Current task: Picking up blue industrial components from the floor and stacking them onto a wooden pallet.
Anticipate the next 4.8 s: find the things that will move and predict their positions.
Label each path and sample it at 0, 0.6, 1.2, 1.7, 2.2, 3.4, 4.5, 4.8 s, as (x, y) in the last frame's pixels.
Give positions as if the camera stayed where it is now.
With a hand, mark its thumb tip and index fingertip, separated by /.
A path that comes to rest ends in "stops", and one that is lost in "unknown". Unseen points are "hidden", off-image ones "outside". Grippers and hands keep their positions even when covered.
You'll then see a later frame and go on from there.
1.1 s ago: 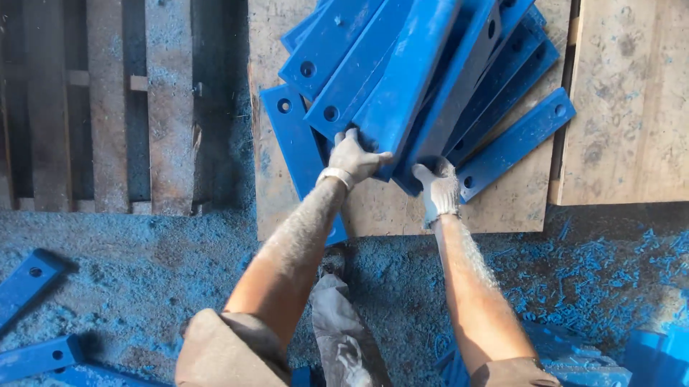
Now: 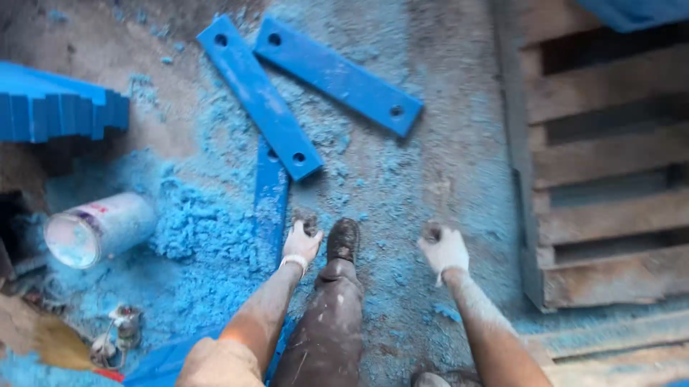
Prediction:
blue plastic bar with two holes: (259, 98) (258, 104) (333, 210) (445, 338) outside hidden hidden hidden
blue plastic bar with two holes: (337, 75) (327, 91) (377, 236) outside outside hidden hidden hidden
blue plastic bar with two holes: (271, 204) (271, 204) (271, 204) (271, 204) (271, 204) (271, 204) (301, 207) (307, 228)
left hand: (324, 231)/(308, 226) (309, 163)/(262, 144) (308, 294)/(325, 255) outside/(382, 384) outside (333, 300)/(324, 289) (304, 234)/(274, 196) (314, 270)/(311, 215)
right hand: (416, 243)/(432, 235) (363, 155)/(388, 118) (378, 324)/(379, 315) outside outside (433, 381)/(431, 376) (305, 225)/(339, 207) (304, 271)/(329, 269)

